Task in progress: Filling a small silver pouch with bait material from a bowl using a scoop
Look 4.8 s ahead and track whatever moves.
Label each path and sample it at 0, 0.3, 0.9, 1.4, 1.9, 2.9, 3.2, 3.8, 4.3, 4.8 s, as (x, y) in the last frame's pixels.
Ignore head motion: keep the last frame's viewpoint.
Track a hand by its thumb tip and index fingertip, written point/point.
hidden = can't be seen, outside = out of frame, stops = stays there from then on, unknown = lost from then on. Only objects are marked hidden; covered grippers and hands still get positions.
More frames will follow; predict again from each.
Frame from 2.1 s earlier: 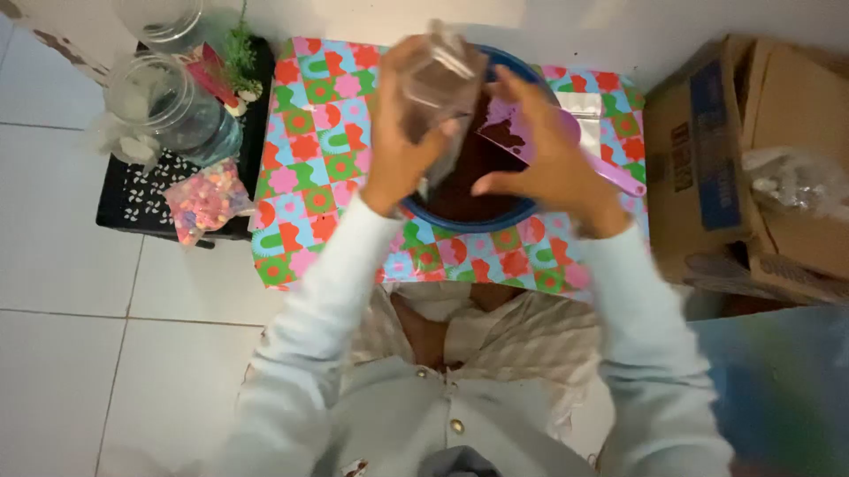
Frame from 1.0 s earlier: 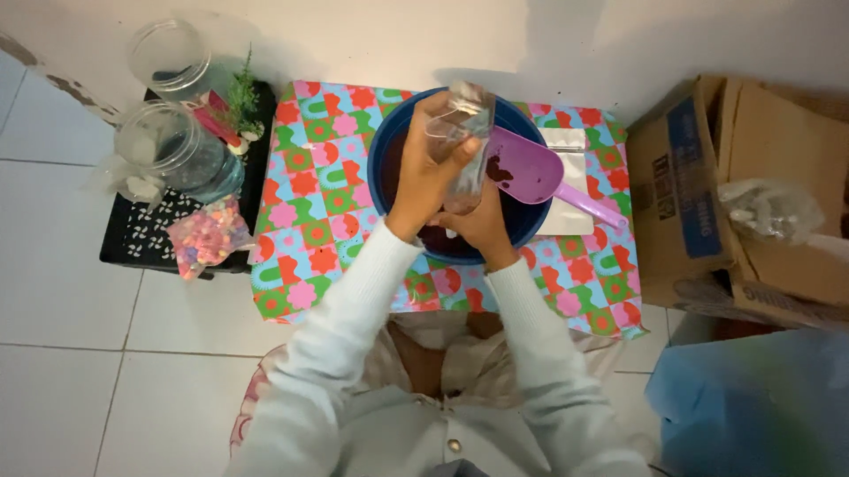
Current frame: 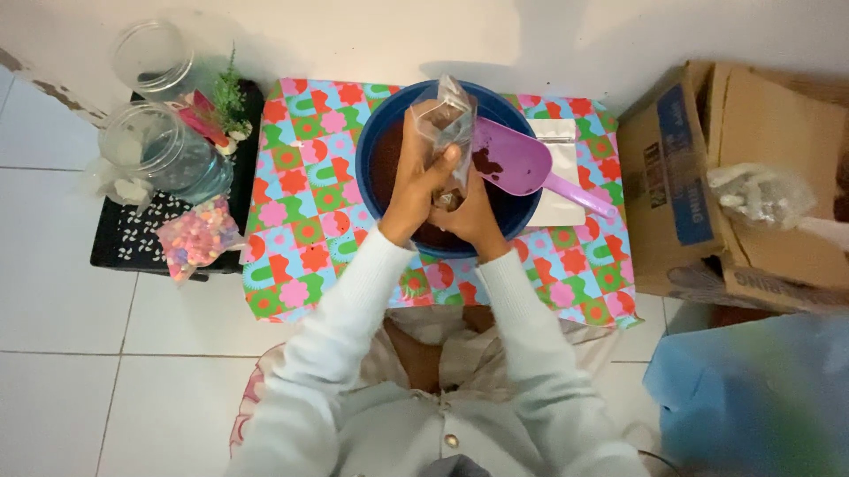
small silver pouch with clear front: (447, 138) (439, 135) (428, 132) (420, 128) (424, 133) (408, 176) stops
purple plastic scoop: (528, 166) (528, 166) (528, 166) (528, 166) (528, 166) (545, 145) (529, 143) (527, 160) (515, 147) (513, 180)
left hand: (458, 146)/(446, 107) (448, 145)/(436, 94) (410, 100)/(402, 86) (412, 92)/(383, 84) (445, 159)/(403, 92) (421, 203)/(394, 152) (420, 207)/(393, 154) (417, 204)/(394, 155) (416, 199)/(393, 155) (414, 205)/(393, 157)
right hand: (423, 209)/(444, 153) (418, 213)/(445, 145) (419, 203)/(428, 151) (417, 199)/(423, 151) (422, 201)/(440, 153) (566, 149)/(583, 141) (550, 136)/(555, 130) (550, 158)/(563, 157) (546, 148)/(556, 154) (534, 162)/(543, 164)

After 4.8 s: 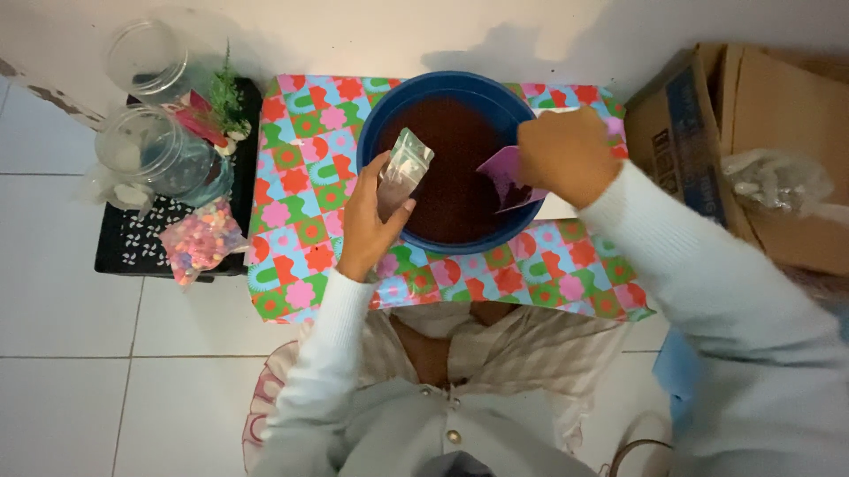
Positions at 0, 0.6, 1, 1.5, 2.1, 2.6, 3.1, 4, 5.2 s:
purple plastic scoop: (512, 175) (519, 171) (500, 127) (486, 92) (522, 155) (527, 135) (513, 159) (513, 159) (527, 144)
left hand: (411, 204)/(388, 154) (409, 199)/(386, 151) (403, 197)/(384, 151) (403, 199)/(387, 156) (397, 221)/(382, 153) (404, 206)/(386, 154) (415, 210)/(386, 153) (423, 209)/(393, 160) (423, 204)/(394, 162)
right hand: (533, 156)/(542, 156) (547, 172)/(559, 177) (529, 127)/(540, 119) (529, 105)/(527, 86) (539, 157)/(561, 153) (553, 138)/(574, 129) (537, 159)/(549, 152) (534, 155)/(555, 150) (570, 156)/(586, 148)

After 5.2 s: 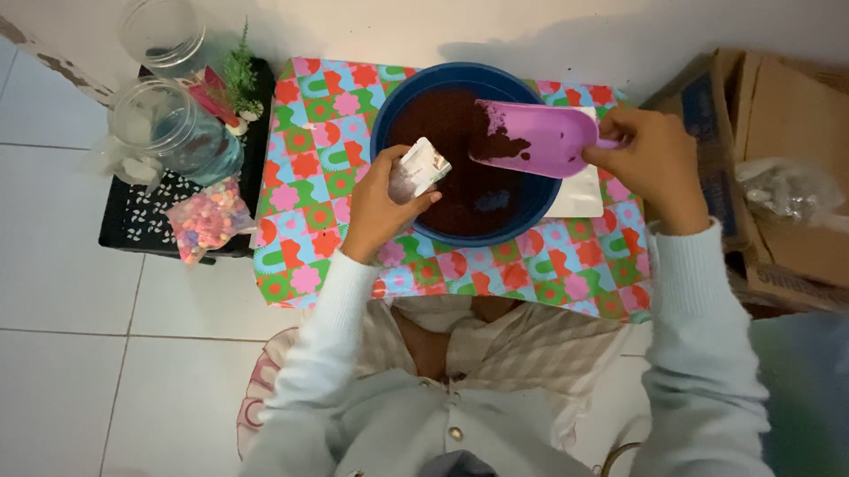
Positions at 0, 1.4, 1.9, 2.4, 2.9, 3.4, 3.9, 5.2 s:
purple plastic scoop: (545, 139) (530, 163) (541, 150) (531, 163) (550, 145) (532, 153) (524, 163) (531, 158)
left hand: (438, 195)/(410, 151) (440, 197)/(409, 150) (439, 199)/(410, 152) (441, 200)/(410, 153) (437, 195)/(410, 152) (439, 198)/(410, 151) (432, 179)/(404, 143) (429, 177)/(400, 144)
right hand: (587, 154)/(603, 147) (552, 175)/(577, 171) (562, 162)/(587, 161) (553, 174)/(578, 169) (582, 162)/(597, 161) (551, 157)/(570, 156) (544, 169)/(557, 174) (560, 159)/(577, 164)

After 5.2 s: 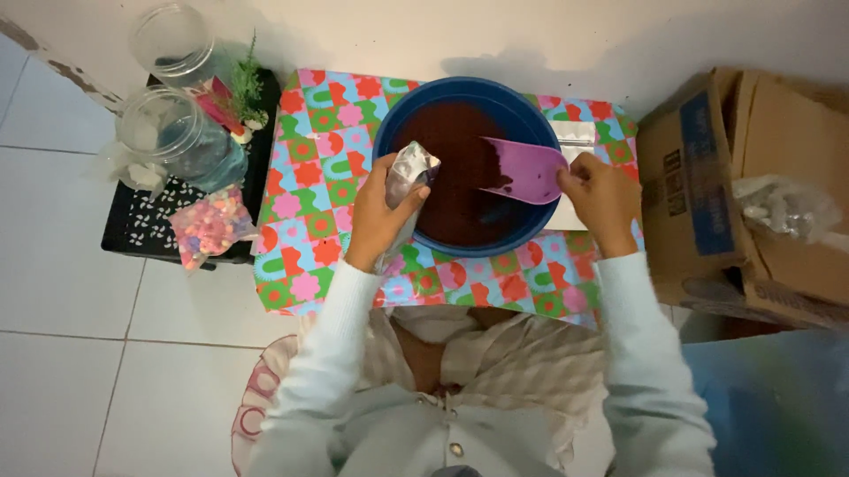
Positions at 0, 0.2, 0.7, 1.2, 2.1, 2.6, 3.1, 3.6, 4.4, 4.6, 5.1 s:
purple plastic scoop: (532, 172) (544, 153) (524, 123) (522, 126) (527, 180) (529, 178) (529, 175) (538, 168) (533, 153) stops
right hand: (560, 173)/(577, 179) (571, 154)/(592, 155) (536, 129)/(573, 128) (540, 111)/(542, 122) (538, 183)/(563, 178) (548, 188)/(560, 186) (553, 182)/(562, 176) (565, 189)/(575, 160) (572, 169)/(570, 163) (571, 175)/(569, 161) (558, 189)/(557, 174)

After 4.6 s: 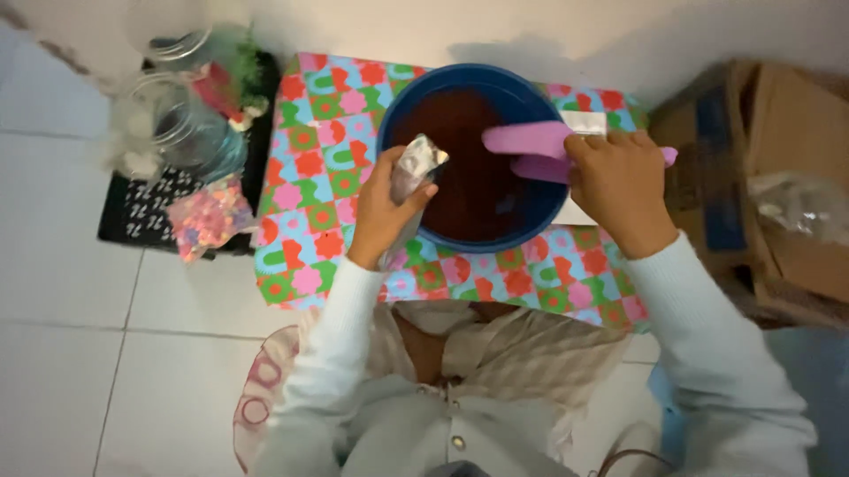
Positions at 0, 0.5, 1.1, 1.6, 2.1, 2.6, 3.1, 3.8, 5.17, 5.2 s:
right hand: (576, 169)/(575, 155) (563, 183)/(562, 169) (572, 164)/(582, 150) (584, 167)/(591, 156) (565, 170)/(583, 163) (574, 170)/(590, 160) (593, 167)/(620, 162) (594, 164)/(620, 160) (585, 176)/(594, 160) (585, 176)/(593, 161)

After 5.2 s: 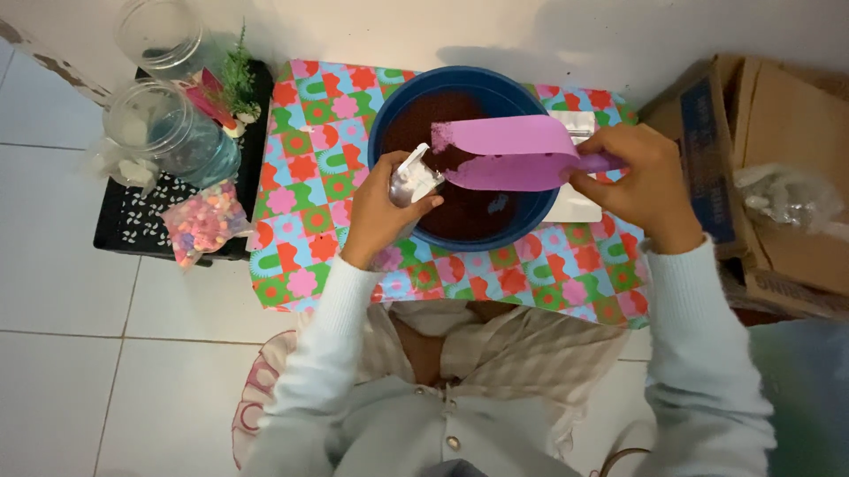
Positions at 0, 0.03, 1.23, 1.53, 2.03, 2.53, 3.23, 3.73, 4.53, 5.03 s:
small silver pouch with clear front: (415, 178) (415, 178) (416, 178) (418, 177) (407, 175) (378, 189) (397, 176) (456, 130) (466, 126) (471, 130)
purple plastic scoop: (521, 152) (521, 153) (523, 150) (525, 144) (541, 124) (538, 127) (528, 159) (540, 166) stops
left hand: (440, 198)/(411, 158) (441, 198)/(411, 158) (440, 199)/(412, 158) (440, 199)/(413, 159) (437, 202)/(404, 147) (412, 214)/(357, 158) (426, 182)/(391, 121) (468, 117)/(433, 79) (475, 141)/(417, 56) (441, 160)/(440, 157)
right hand: (576, 172)/(584, 157) (576, 172)/(583, 157) (577, 165)/(583, 152) (578, 162)/(586, 148) (578, 153)/(594, 137) (570, 157)/(589, 142) (526, 176)/(540, 141) (428, 225)/(444, 157) (460, 204)/(460, 154) (483, 162)/(475, 172)

